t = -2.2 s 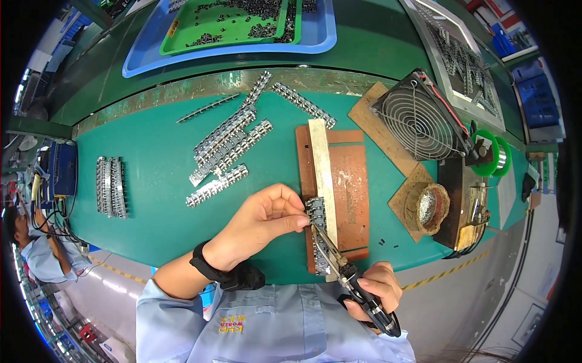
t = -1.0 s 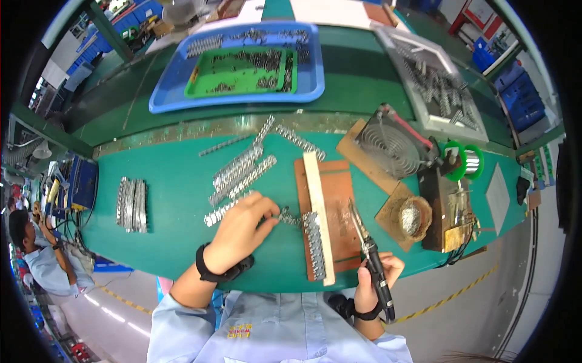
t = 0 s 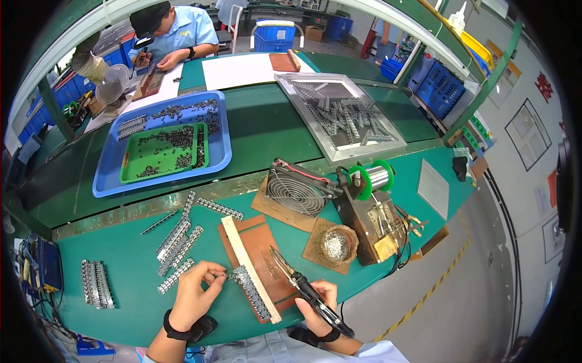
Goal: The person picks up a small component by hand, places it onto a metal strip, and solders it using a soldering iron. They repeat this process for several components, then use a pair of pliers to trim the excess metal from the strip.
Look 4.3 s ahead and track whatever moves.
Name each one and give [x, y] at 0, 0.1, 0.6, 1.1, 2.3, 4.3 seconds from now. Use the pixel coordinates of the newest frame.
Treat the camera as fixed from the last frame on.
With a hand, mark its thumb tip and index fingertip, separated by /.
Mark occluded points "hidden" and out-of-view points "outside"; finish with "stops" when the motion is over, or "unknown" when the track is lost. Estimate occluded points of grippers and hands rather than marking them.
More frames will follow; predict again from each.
black soldering iron: [307, 291] [307, 292] [311, 288] [312, 291] [311, 291] [302, 318]
small metal component: [225, 274] [230, 276] [239, 280] [243, 285] [245, 289] [248, 290]
left hand: [220, 279]/[219, 275] [225, 281]/[225, 274] [237, 283]/[241, 279] [237, 288]/[241, 283] [241, 291]/[239, 286] [245, 290]/[249, 296]
right hand: [294, 300]/[314, 284] [294, 300]/[314, 285] [300, 302]/[317, 284] [299, 304]/[318, 287] [300, 309]/[320, 290] [298, 336]/[309, 313]

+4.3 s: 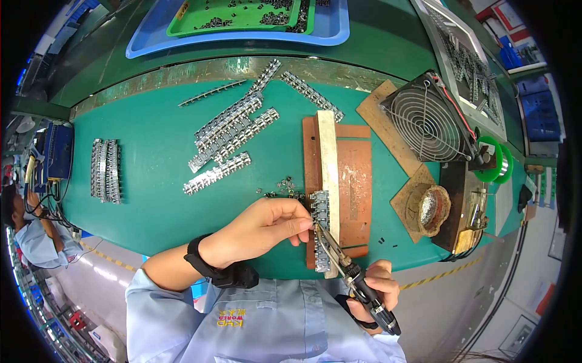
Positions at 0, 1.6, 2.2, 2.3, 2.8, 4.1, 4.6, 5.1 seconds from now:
black soldering iron: [356, 281] [352, 284] [380, 253] [378, 250] [378, 250] [375, 253] stops
small metal component: hidden hidden hidden hidden [271, 195] [306, 228] stops
left hand: [310, 223]/[309, 232] [309, 223]/[307, 233] [308, 223]/[308, 233] [298, 218]/[298, 228] [264, 198]/[265, 190] [298, 225]/[302, 230] stops
right hand: [341, 299]/[369, 280] [339, 303]/[365, 286] [365, 276]/[390, 255] [364, 270]/[388, 251] [362, 268]/[386, 251] [358, 273]/[384, 256] stops

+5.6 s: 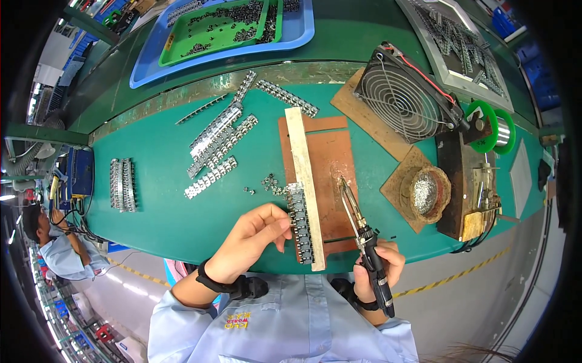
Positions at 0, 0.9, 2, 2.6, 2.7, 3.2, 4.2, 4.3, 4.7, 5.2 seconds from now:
black soldering iron: [368, 246] [372, 273] hidden [347, 280] [347, 280] [355, 279] [383, 244] stops
small metal component: [246, 189] [246, 189] [246, 189] [246, 189] [246, 189] [246, 189] [246, 189] [246, 189] [275, 233] [292, 230]
left hand: [287, 221]/[288, 228] [289, 225]/[295, 227] [291, 225]/[296, 228] [292, 225]/[294, 229] [291, 225]/[294, 229] [290, 224]/[292, 229] [237, 194]/[237, 184] [241, 194]/[242, 185] [267, 233]/[267, 230] [284, 231]/[286, 221]
right hand: [352, 265]/[377, 249] [358, 301]/[386, 275] unknown

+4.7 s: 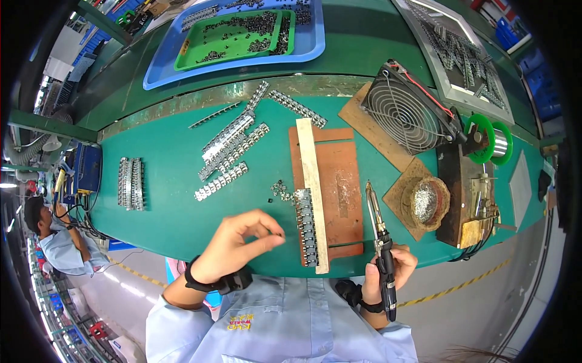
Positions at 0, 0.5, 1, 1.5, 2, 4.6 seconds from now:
black soldering iron: [383, 250] [383, 250] [383, 250] [382, 250] [386, 258] [358, 288]
small metal component: [282, 236] [299, 234] [300, 235] [301, 234] [300, 233] hidden
left hand: [275, 237]/[275, 233] [291, 235]/[293, 226] [294, 235]/[291, 215] [294, 236]/[297, 233] [297, 234]/[300, 238] unknown
right hand: [367, 265]/[393, 249] [366, 265]/[393, 249] [365, 267]/[394, 250] [365, 267]/[393, 249] [373, 281]/[394, 257] [343, 308]/[368, 287]

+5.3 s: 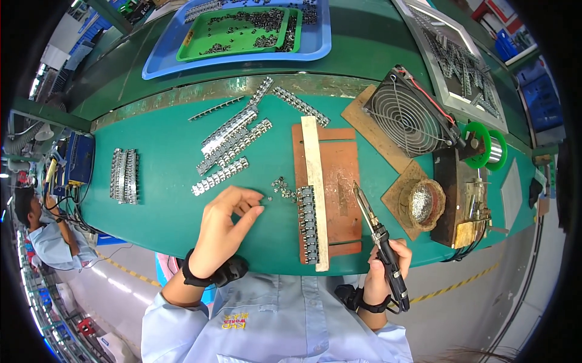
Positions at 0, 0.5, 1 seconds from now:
small metal component: [269, 199] [275, 209] [299, 240]
left hand: [262, 212]/[262, 203] [270, 214]/[269, 207] [293, 241]/[293, 229]

